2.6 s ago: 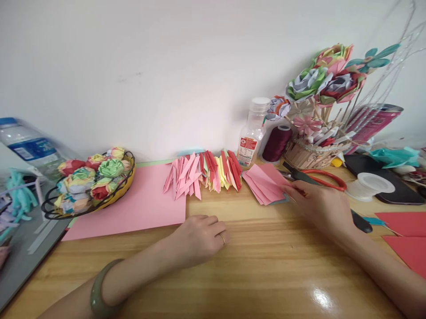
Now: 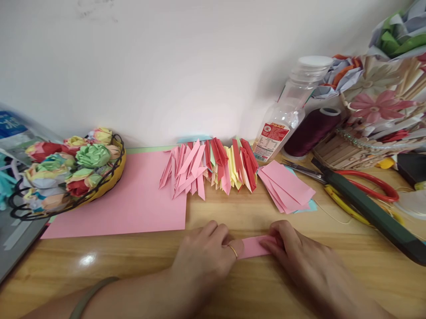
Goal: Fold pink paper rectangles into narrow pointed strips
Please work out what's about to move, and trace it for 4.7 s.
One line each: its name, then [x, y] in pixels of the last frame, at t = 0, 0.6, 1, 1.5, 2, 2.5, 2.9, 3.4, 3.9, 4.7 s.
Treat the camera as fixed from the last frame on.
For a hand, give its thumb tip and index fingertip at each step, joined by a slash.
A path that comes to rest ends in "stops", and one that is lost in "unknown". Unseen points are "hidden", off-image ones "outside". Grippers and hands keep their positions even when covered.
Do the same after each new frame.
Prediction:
small pink paper rectangle: [252, 246] [253, 245] [243, 229] [243, 232] [244, 229] [243, 235] [243, 232] [238, 235] [246, 235] [256, 256]
left hand: [226, 242]/[229, 248] [231, 245]/[245, 240] [234, 235]/[233, 229] [230, 282]/[232, 255] [228, 278]/[236, 250] [226, 273]/[231, 253] [230, 272]/[235, 251] [223, 277]/[227, 252] [223, 266]/[229, 244] [236, 266]/[250, 252]
right hand: [265, 240]/[274, 245] [279, 235]/[277, 235] [249, 297]/[238, 240] [259, 289]/[243, 237] [255, 287]/[242, 239] [272, 248]/[266, 215] [258, 279]/[242, 239] [263, 258]/[248, 238] [269, 242]/[267, 245] [275, 284]/[251, 272]

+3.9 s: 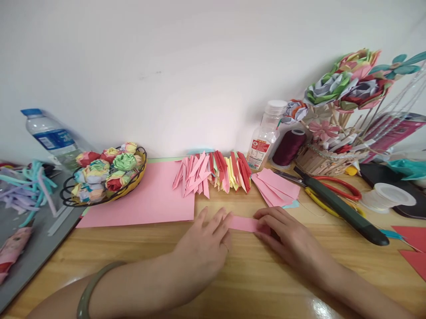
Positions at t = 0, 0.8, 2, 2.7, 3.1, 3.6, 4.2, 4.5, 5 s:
small pink paper rectangle: [243, 224] [250, 238] [257, 233] [257, 229] [256, 228] [257, 227] [258, 229] [254, 237] [259, 266]
left hand: [225, 248]/[229, 233] [236, 249]/[246, 238] [242, 265]/[235, 268] [239, 260]/[245, 248] [236, 253]/[242, 243] [236, 253]/[240, 245] [236, 252]/[240, 245] [235, 245]/[235, 244] [239, 240]/[237, 242]
right hand: [260, 228]/[259, 231] [264, 255]/[246, 248] [257, 251]/[256, 256] [254, 240]/[256, 249] [253, 237]/[257, 248] [254, 235]/[256, 247] [256, 242]/[246, 244] [267, 260]/[246, 253] [259, 258]/[255, 262]

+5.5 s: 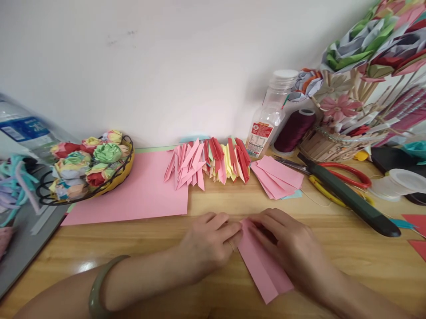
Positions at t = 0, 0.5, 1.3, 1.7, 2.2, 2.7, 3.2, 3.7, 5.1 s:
small pink paper rectangle: [263, 261] [261, 262] [263, 263] [260, 262] [252, 226] [250, 223] [249, 223] [249, 222] [262, 251]
left hand: [239, 237]/[242, 232] [239, 234]/[240, 233] [240, 238]/[244, 230] [237, 236]/[243, 231] [242, 251]/[240, 250] [240, 249]/[236, 252] [239, 251]/[237, 252] [240, 249]/[242, 245] [241, 240]/[243, 238]
right hand: [255, 225]/[249, 224] [259, 241]/[247, 232] [262, 243]/[249, 239] [284, 246]/[281, 254] [264, 240]/[258, 244] [258, 239]/[257, 248] [256, 232]/[260, 243] [257, 233]/[260, 243] [254, 219]/[255, 224]

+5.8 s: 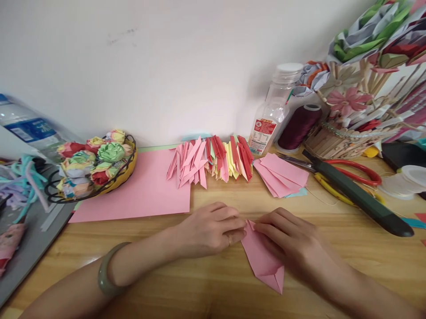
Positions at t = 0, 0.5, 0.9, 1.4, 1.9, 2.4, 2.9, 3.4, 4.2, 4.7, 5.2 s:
small pink paper rectangle: [263, 255] [264, 258] [264, 258] [260, 237] [252, 221] stops
left hand: [245, 234]/[243, 232] [240, 236]/[251, 232] [242, 236]/[251, 232] [237, 231]/[239, 229] [239, 229]/[236, 230] [238, 225]/[236, 230] [241, 222]/[237, 229] [235, 221]/[236, 226] [231, 219]/[234, 221] [239, 222]/[251, 228] [232, 231]/[240, 229]
right hand: [263, 235]/[256, 236] [264, 241]/[259, 243] [266, 241]/[256, 241] [291, 228]/[290, 238] [274, 230]/[270, 233] [271, 228]/[268, 233] [269, 223]/[267, 230] [269, 223]/[269, 230] [267, 219]/[271, 227] [277, 226]/[264, 232] [289, 232]/[266, 235]

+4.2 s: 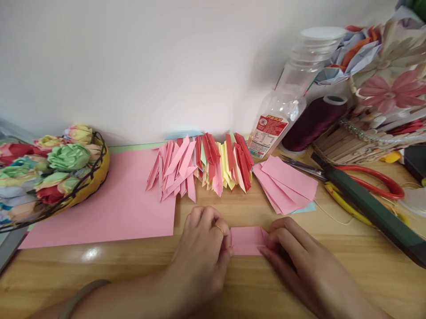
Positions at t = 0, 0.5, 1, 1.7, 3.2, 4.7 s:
small pink paper rectangle: [247, 241] [245, 242] [248, 246] [238, 270] [243, 253] [241, 246]
left hand: [224, 242]/[227, 246] [233, 250]/[248, 256] [224, 262]/[235, 258] [230, 262]/[232, 234] [226, 256]/[226, 254] [226, 246]/[225, 253]
right hand: [268, 244]/[271, 253] [281, 257]/[263, 261] [296, 268]/[266, 268] outside [268, 269]/[253, 255] [265, 257]/[259, 260]

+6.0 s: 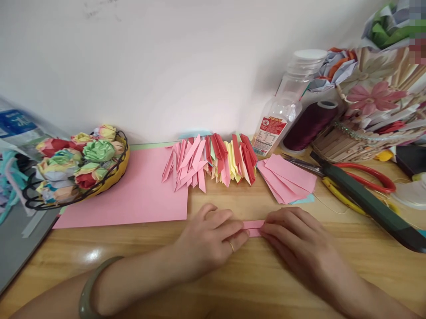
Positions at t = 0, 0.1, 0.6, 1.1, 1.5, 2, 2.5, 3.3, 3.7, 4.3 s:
small pink paper rectangle: [252, 228] [252, 227] [251, 227] [252, 226] [250, 227] [251, 227] [244, 228] [244, 230] [245, 231] [244, 235]
left hand: [241, 236]/[250, 234] [241, 240]/[249, 231] [238, 248]/[250, 232] [237, 249]/[248, 233] [237, 251]/[248, 234] [237, 251]/[247, 234] [235, 257]/[240, 235] [238, 236]/[238, 236] [235, 226]/[234, 231] [240, 238]/[233, 230]
right hand: [270, 233]/[262, 231] [275, 239]/[261, 231] [273, 252]/[254, 234] [277, 252]/[260, 238] [282, 246]/[263, 231] [294, 234]/[270, 228] [266, 269]/[248, 222] [261, 244]/[250, 232] [261, 231]/[257, 235] [259, 231]/[260, 236]

